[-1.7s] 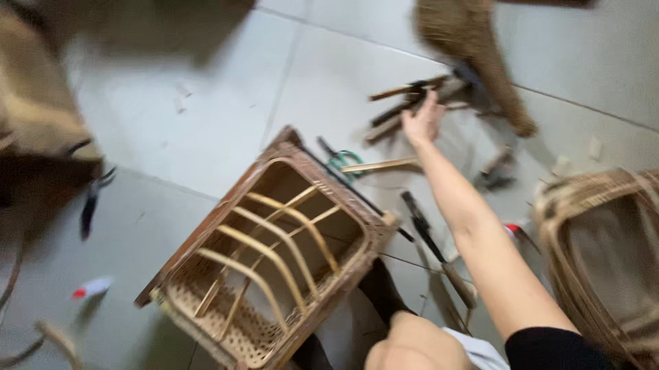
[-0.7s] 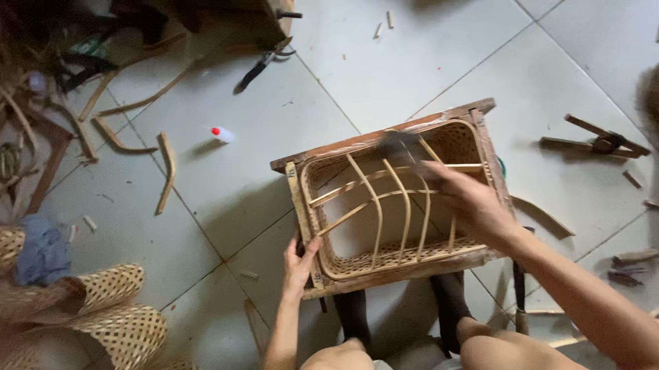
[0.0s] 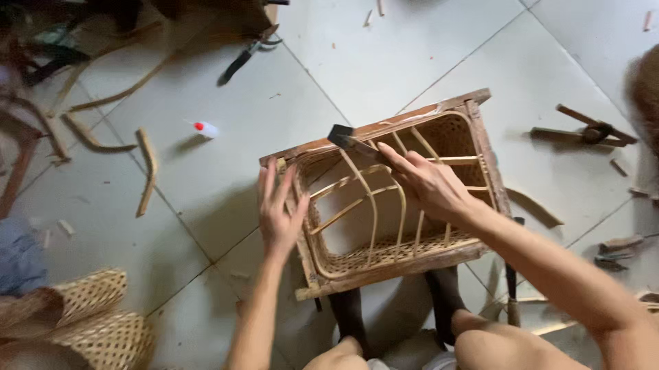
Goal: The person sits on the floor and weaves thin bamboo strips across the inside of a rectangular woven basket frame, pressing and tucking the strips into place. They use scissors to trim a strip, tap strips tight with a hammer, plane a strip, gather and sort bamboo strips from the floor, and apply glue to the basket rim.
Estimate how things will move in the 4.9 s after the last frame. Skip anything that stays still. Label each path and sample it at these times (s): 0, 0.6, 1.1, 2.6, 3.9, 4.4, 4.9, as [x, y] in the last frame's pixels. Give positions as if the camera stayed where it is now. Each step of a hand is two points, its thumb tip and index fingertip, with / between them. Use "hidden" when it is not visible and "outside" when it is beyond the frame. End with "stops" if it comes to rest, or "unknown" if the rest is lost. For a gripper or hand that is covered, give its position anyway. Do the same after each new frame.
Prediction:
wooden mold with woven basket: [386, 197] [391, 202] [405, 208] [398, 197] [393, 191] [394, 197] [394, 197]
wooden-handled hammer: [391, 162] [448, 156] [508, 156] [475, 289] [360, 230] [381, 186] [458, 142]
left hand: [312, 196]/[295, 171] [321, 159]/[330, 150] [319, 163]/[327, 153] [320, 160]/[326, 151] [310, 145]/[311, 126] [256, 118]/[281, 109] [271, 148]/[266, 134]
right hand: [394, 176]/[383, 141] [446, 176]/[441, 140] [491, 181]/[498, 146] [495, 315]/[475, 282] [367, 248]/[339, 219] [371, 197]/[349, 171] [457, 163]/[456, 136]

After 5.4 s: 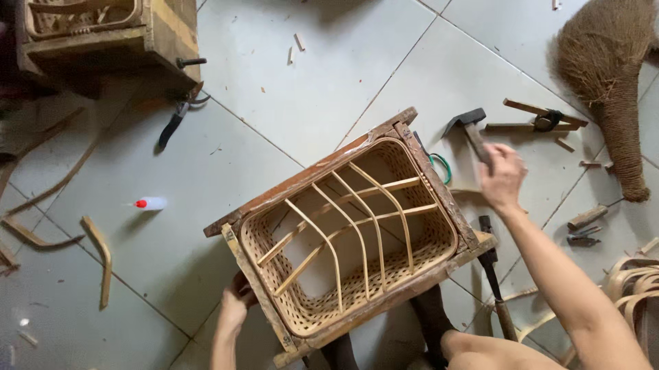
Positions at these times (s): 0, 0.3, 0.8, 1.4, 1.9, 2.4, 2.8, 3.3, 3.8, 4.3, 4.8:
wooden mold with woven basket: [348, 236] [348, 236] [320, 226] [327, 238] [325, 231] [322, 233] [325, 234] [327, 228] [327, 222] [329, 223] [333, 225]
wooden-handled hammer: [481, 149] [480, 157] [480, 157] [480, 157] [491, 155] [467, 232] [418, 279] [379, 293] [318, 302] [325, 227] [381, 184]
left hand: [260, 288]/[252, 267] [263, 280]/[254, 261] [193, 298]/[192, 283] [226, 299]/[230, 289] [244, 272]/[224, 271] [245, 277]/[224, 275] [246, 279]/[226, 278] [246, 273]/[221, 273] [243, 265]/[226, 263] [247, 265]/[229, 266] [246, 265]/[240, 263]
right hand: [473, 162]/[478, 143] [427, 184]/[426, 174] [447, 170]/[440, 153] [432, 177]/[431, 163] [479, 133]/[488, 129] [468, 241]/[469, 241] [400, 299]/[410, 290] [351, 304]/[359, 298] [302, 317]/[299, 309] [293, 242]/[301, 243] [434, 211]/[436, 206]

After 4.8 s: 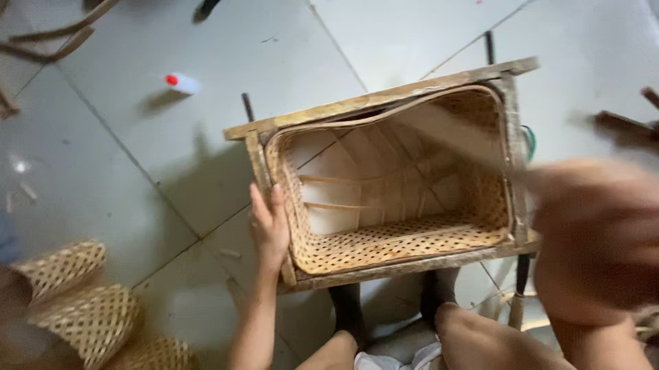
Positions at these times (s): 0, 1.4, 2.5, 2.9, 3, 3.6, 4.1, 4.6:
wooden mold with woven basket: [389, 180] [363, 151] [357, 174] [360, 172] [360, 171] [355, 173] [357, 173] [364, 174]
wooden-handled hammer: [505, 159] hidden [572, 157] [572, 157] [570, 157] [514, 107] [418, 133] [562, 102]
left hand: [276, 191]/[266, 185] [215, 214]/[212, 201] [243, 175]/[237, 163] [364, 142]/[345, 103] [362, 140]/[343, 101] [360, 142]/[335, 105] [353, 148]/[335, 104] [235, 137]/[224, 124]
right hand: [542, 208]/[539, 201] [499, 171]/[502, 146] [473, 146]/[470, 127] [542, 142]/[552, 130] [553, 144]/[570, 132] [507, 135]/[506, 108] [412, 140]/[405, 96] [548, 121]/[567, 102]

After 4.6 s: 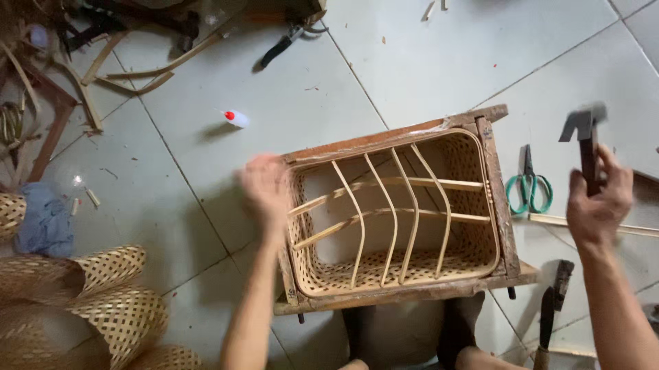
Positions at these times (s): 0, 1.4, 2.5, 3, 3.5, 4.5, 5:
wooden mold with woven basket: [391, 213] [393, 228] [171, 131] stops
wooden-handled hammer: [589, 159] [601, 224] [587, 228] outside outside [608, 279] [612, 280]
wooden mold with dark basket: hidden hidden outside outside outside [639, 34] [599, 34]
left hand: [278, 171]/[271, 159] [308, 174]/[327, 174] [231, 204]/[205, 179] unknown
right hand: [576, 176]/[594, 159] [518, 237]/[499, 238] [575, 274]/[586, 265] outside/[655, 74] outside [504, 306]/[501, 303] [531, 299]/[540, 300]

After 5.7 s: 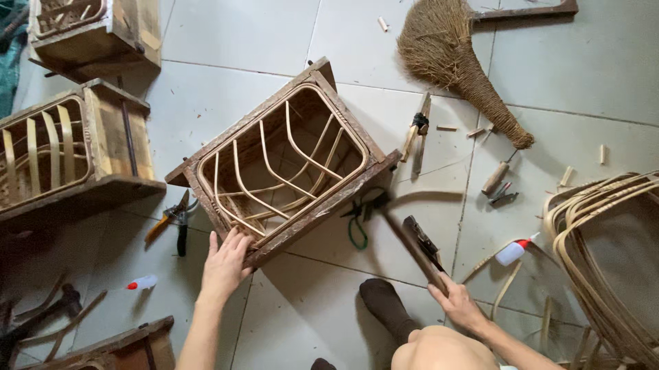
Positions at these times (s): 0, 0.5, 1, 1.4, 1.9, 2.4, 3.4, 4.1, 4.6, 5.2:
wooden-handled hammer: [407, 242] [437, 215] [465, 189] [434, 142] stops
wooden mold with dark basket: [283, 164] [284, 166] [269, 197] [256, 222] [256, 209] [287, 232] [318, 249] [317, 255] [314, 262] [320, 257]
bundle of bamboo bracing strips: [278, 166] [278, 166] [278, 166] [278, 166] [278, 166] [278, 166] [324, 236] [344, 256] [318, 236] [305, 208]
green-handled scissors: [359, 218] [413, 192] [421, 155] stops
curved bamboo strip: [427, 195] [466, 192] [491, 204] [491, 204] [491, 204] hidden hidden hidden hidden hidden
wooden planing tool with black binding: [418, 132] [421, 127] [416, 109] stops
left hand: [255, 266]/[253, 233] [329, 202]/[327, 180] [275, 254]/[283, 240] [309, 262]/[303, 241] [320, 226]/[311, 206] [338, 267]/[336, 252] [373, 306]/[373, 286] [361, 308]/[356, 290] [298, 301]/[258, 303] [288, 292]/[264, 293]
right hand: [428, 287]/[432, 277] [446, 255]/[449, 257] [460, 228]/[467, 231] [436, 318]/[433, 317] [474, 324]/[462, 310] [447, 327]/[440, 298] [301, 333]/[312, 305] [300, 332]/[311, 321] [274, 296]/[282, 285] [267, 276]/[272, 268]

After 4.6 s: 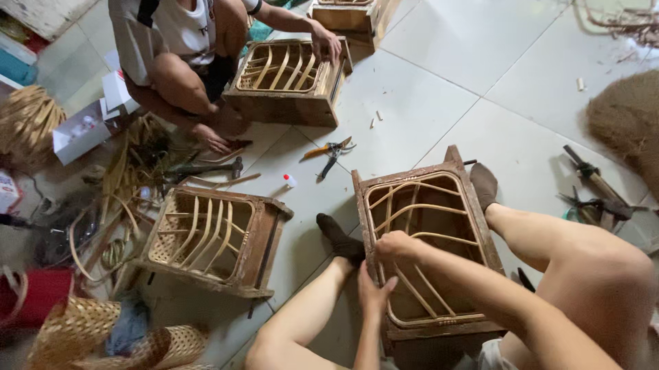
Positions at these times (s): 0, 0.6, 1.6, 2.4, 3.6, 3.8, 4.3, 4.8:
bundle of bamboo bracing strips: [422, 242] [420, 214] [421, 192] [426, 222] [408, 238] [408, 235] [328, 251] [320, 258]
left hand: [392, 274]/[359, 257] [386, 264]/[366, 254] [384, 256]/[364, 246] [384, 256]/[364, 247] [365, 244]/[360, 239] [364, 227]/[375, 219] [327, 237]/[327, 229] [298, 247]/[299, 241]
right hand: [376, 258]/[385, 255] [374, 243]/[380, 239] [370, 229]/[370, 215] [403, 182]/[405, 183] [354, 205]/[350, 204] [350, 195]/[357, 205] [353, 268]/[337, 219] [371, 265]/[344, 235]

